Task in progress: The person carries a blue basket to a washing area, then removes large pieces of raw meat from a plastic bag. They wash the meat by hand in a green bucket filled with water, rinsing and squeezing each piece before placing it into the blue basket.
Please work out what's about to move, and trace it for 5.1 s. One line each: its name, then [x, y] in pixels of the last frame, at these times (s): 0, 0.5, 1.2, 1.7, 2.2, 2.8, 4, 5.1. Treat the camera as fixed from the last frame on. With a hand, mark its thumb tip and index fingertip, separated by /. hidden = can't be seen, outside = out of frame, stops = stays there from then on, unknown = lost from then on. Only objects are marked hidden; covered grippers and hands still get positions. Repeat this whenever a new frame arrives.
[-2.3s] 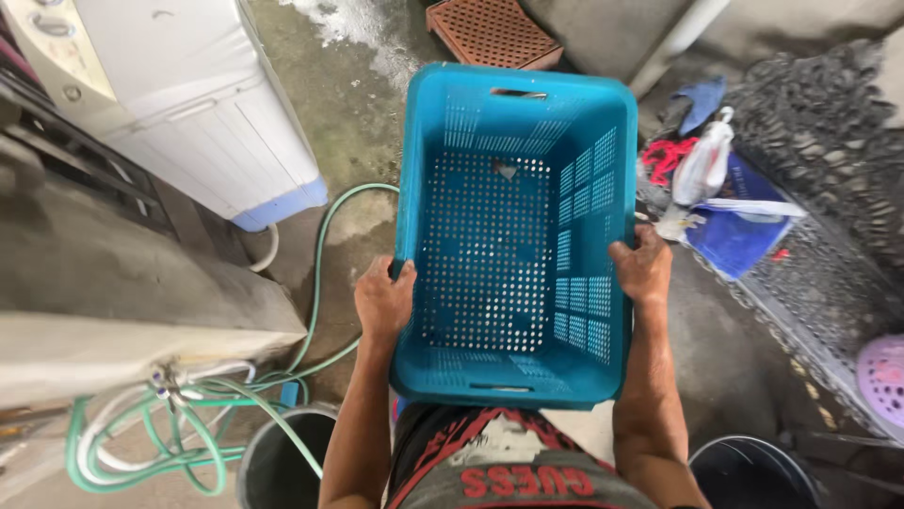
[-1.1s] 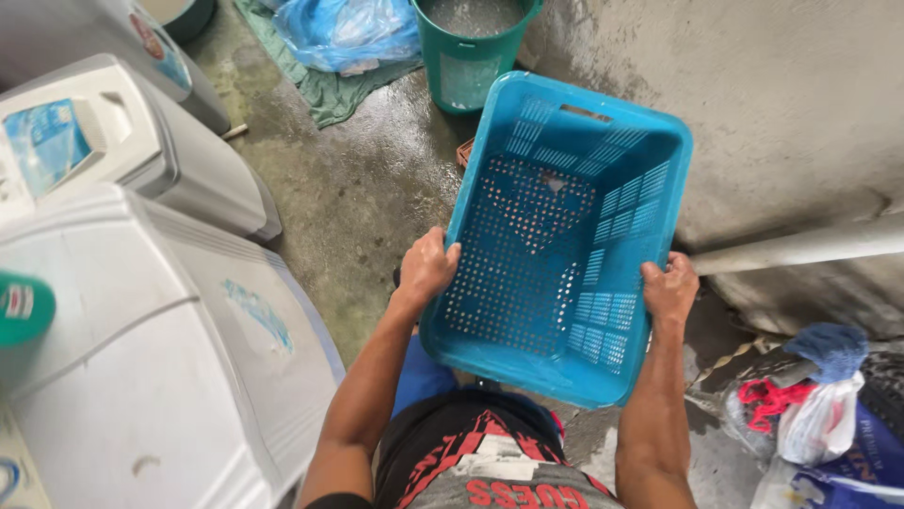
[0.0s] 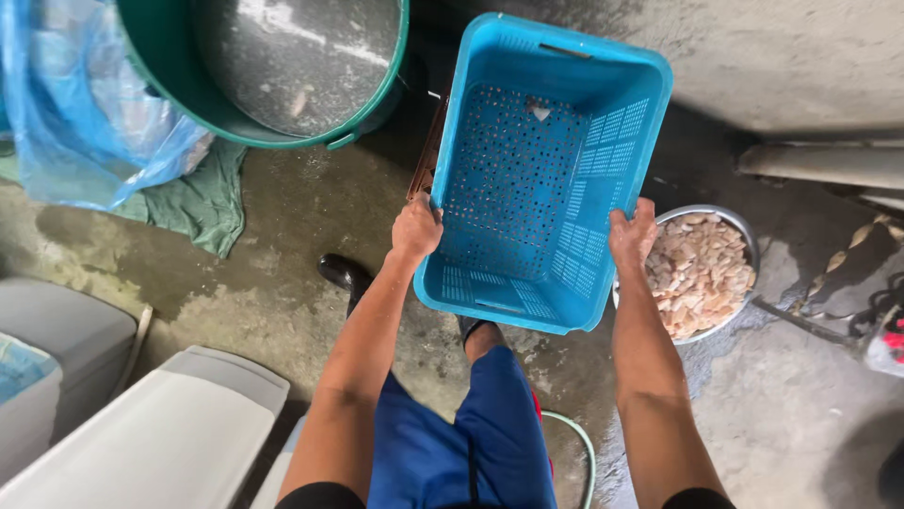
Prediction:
blue perforated plastic basket: [537, 177] [542, 164] [493, 164] stops
loose empty blue plastic bag: [88, 106] [88, 106] [88, 106] [88, 106] [88, 106] [32, 49] outside outside
left hand: [440, 214]/[429, 206] [450, 186]/[440, 175] [310, 217]/[291, 188] [132, 216]/[92, 189] [31, 153]/outside [14, 147]/outside outside outside
right hand: [620, 213]/[631, 205] [599, 215]/[615, 208] [323, 230]/[315, 212] [154, 201]/[141, 159] [94, 106]/[106, 100] [29, 133]/[28, 137] outside outside

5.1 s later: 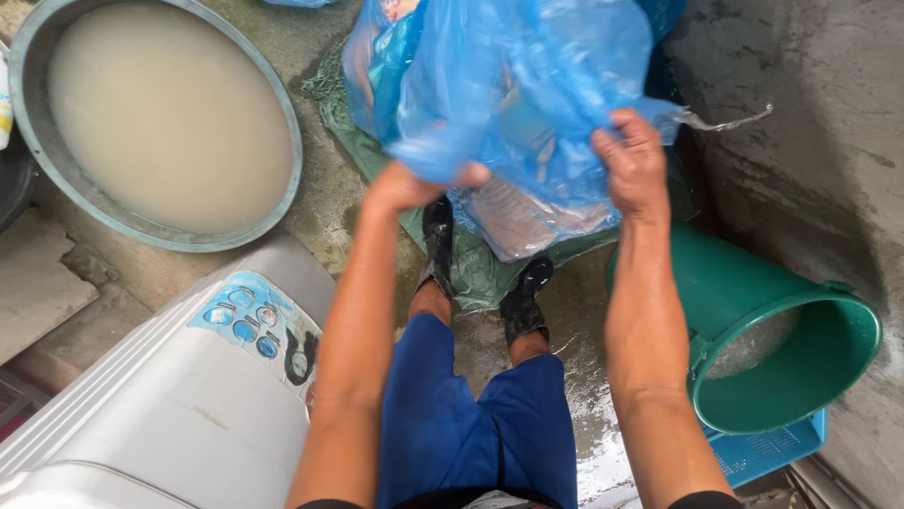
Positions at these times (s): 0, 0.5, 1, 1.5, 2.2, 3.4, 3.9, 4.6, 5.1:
loose empty blue plastic bag: [534, 88] [428, 10] hidden hidden hidden hidden hidden hidden hidden
pale blue translucent bag of pork: [534, 215] [534, 215] [534, 215] [534, 215] [554, 191] [559, 197] [550, 197] [570, 190] [570, 190]
rectangular ridged pork skin slab: hidden hidden hidden hidden hidden [531, 221] [531, 221] [513, 211] [511, 208]
left hand: [484, 179]/[472, 145] [419, 66]/[412, 43] outside [526, 197]/[533, 174] [518, 179]/[531, 156] [518, 202]/[526, 156] [514, 205]/[519, 152] [501, 219]/[451, 211] [484, 225]/[483, 228]
right hand: [594, 135]/[597, 127] [401, 76]/[403, 21] outside [562, 213]/[578, 191] [559, 200]/[573, 181] [603, 173]/[621, 165] [607, 184]/[611, 180] [530, 218]/[553, 190] [538, 228]/[542, 217]

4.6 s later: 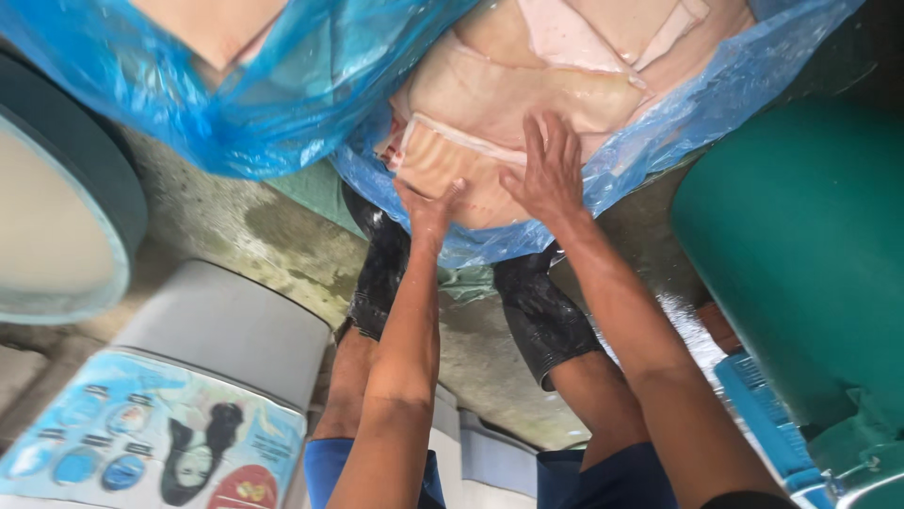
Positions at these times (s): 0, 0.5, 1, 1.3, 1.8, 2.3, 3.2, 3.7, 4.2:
rectangular ridged pork skin slab: [466, 173] [473, 158] [458, 163] [454, 197] [452, 200] [447, 178] [452, 215] [476, 253] [557, 362]
left hand: [463, 179]/[393, 176] [447, 188]/[453, 188] [451, 200]/[437, 181] [434, 210]/[445, 198] [440, 230]/[430, 210] [441, 207]/[437, 190] [456, 254]/[452, 227] [479, 309]/[451, 265] [534, 459]/[506, 364]
right hand: [506, 171]/[535, 116] [525, 185]/[537, 157] [527, 200]/[529, 174] [502, 237]/[500, 202] [520, 233]/[521, 190] [510, 190]/[524, 161] [493, 250]/[476, 214] [527, 310]/[499, 261] [620, 442]/[563, 364]

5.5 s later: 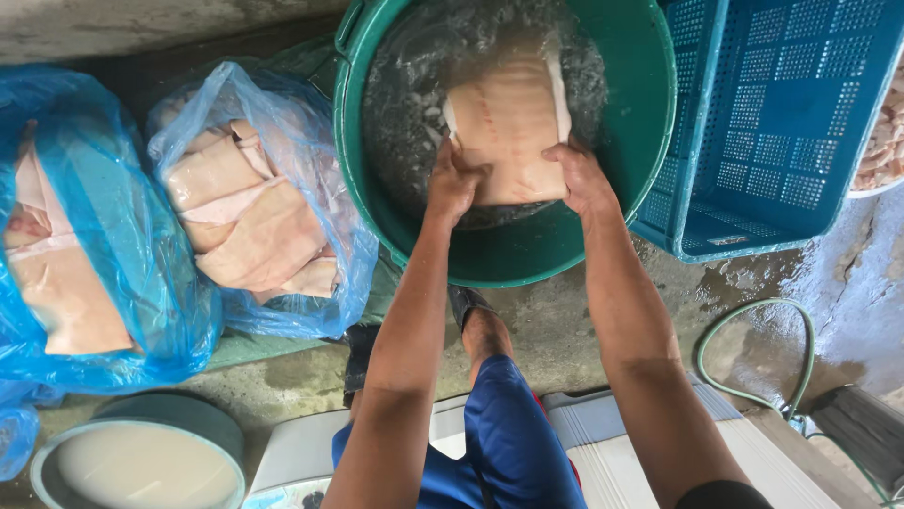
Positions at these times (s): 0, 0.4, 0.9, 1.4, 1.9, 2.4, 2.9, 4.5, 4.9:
rectangular ridged pork skin slab: [506, 124] [471, 94] hidden hidden hidden hidden hidden hidden hidden
folded smooth pork skin sheets: [264, 240] [264, 240] [264, 240] [282, 234] [295, 246] [312, 295] [241, 315] [492, 173] [492, 173]
left hand: [488, 165]/[456, 134] [461, 162]/[419, 120] [278, 275]/[261, 274] [275, 268]/[284, 273] [292, 266]/[292, 262] [300, 320]/[293, 305] [191, 387]/[161, 329] [452, 125]/[419, 88] [264, 228]/[249, 213]
right hand: [547, 153]/[537, 136] [483, 165]/[481, 128] [288, 264]/[261, 217] [277, 223]/[268, 191] [295, 251]/[297, 235] [332, 300]/[327, 282] [298, 335]/[273, 260] [479, 107]/[489, 65] [248, 225]/[225, 172]

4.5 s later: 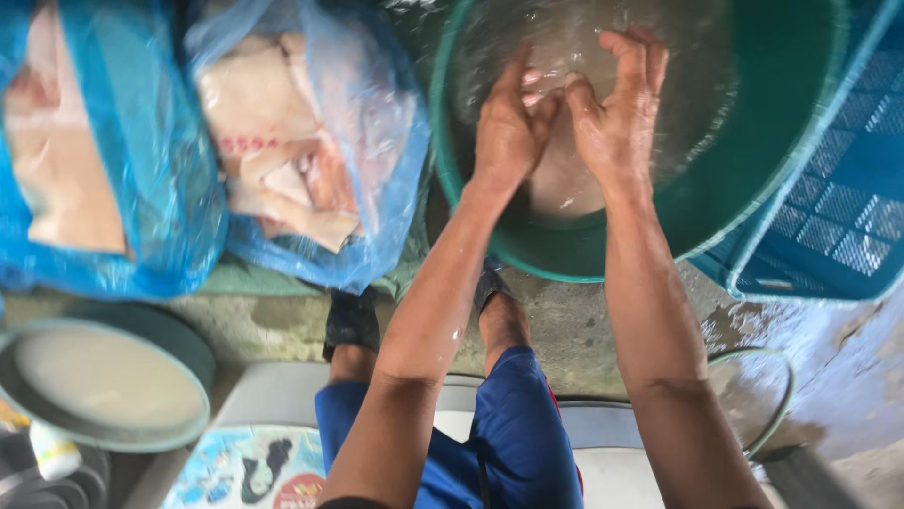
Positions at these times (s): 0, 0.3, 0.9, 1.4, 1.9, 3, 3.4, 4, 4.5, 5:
floppy red-stamped pork skin bunch: [268, 134] [268, 134] [296, 142] [304, 149] [294, 172] [298, 218] [276, 232] [270, 256] [708, 211] [665, 104]
left hand: [545, 96]/[522, 47] [313, 156]/[299, 135] [289, 155]/[271, 170] [313, 181]/[311, 175] [326, 232]/[322, 217] [329, 261]/[332, 250] [318, 269]/[306, 248] [331, 344]/[299, 286] [627, 347]/[683, 265] [639, 131]/[626, 60]
right hand: [578, 84]/[607, 41] [303, 147]/[294, 83] unknown

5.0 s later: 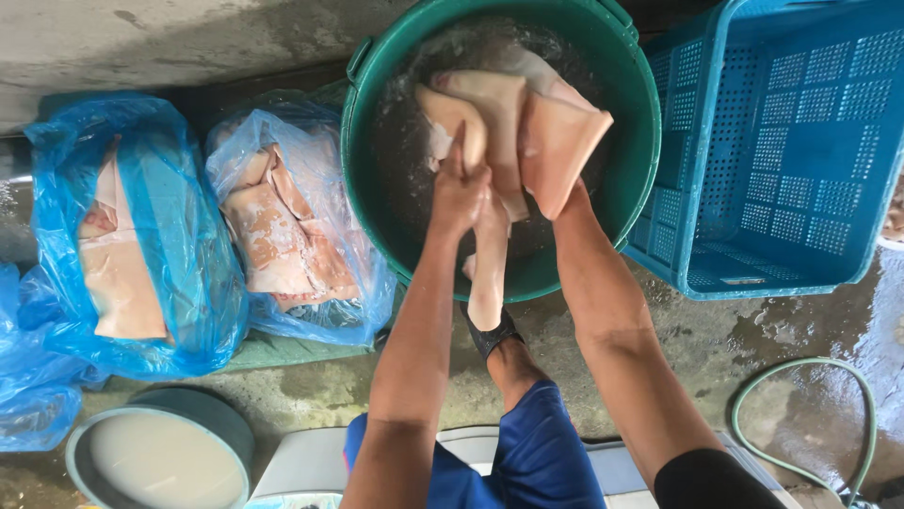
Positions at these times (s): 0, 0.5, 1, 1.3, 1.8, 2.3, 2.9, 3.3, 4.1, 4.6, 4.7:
floppy red-stamped pork skin bunch: [506, 141] [494, 157] [512, 205] [501, 158] [498, 180] [475, 146] [502, 158] [491, 145] [535, 131] [515, 143] [493, 149]
left hand: [487, 166]/[462, 119] [482, 187]/[457, 170] [477, 164]/[472, 162] [483, 151]/[498, 153] [503, 171]/[492, 172] [486, 154]/[487, 147] [479, 155]/[492, 154] [469, 156]/[504, 179] [514, 166]/[495, 159] [508, 176]/[505, 160] [490, 167]/[488, 146]
right hand: [577, 106]/[533, 100] [492, 159]/[519, 110] [505, 164]/[518, 151] [488, 202]/[500, 184] [514, 123]/[504, 118] [523, 156]/[505, 150] [540, 143]/[500, 158] [487, 178]/[492, 149] [541, 158]/[565, 127] [522, 92]/[541, 65] [497, 118]/[501, 90]

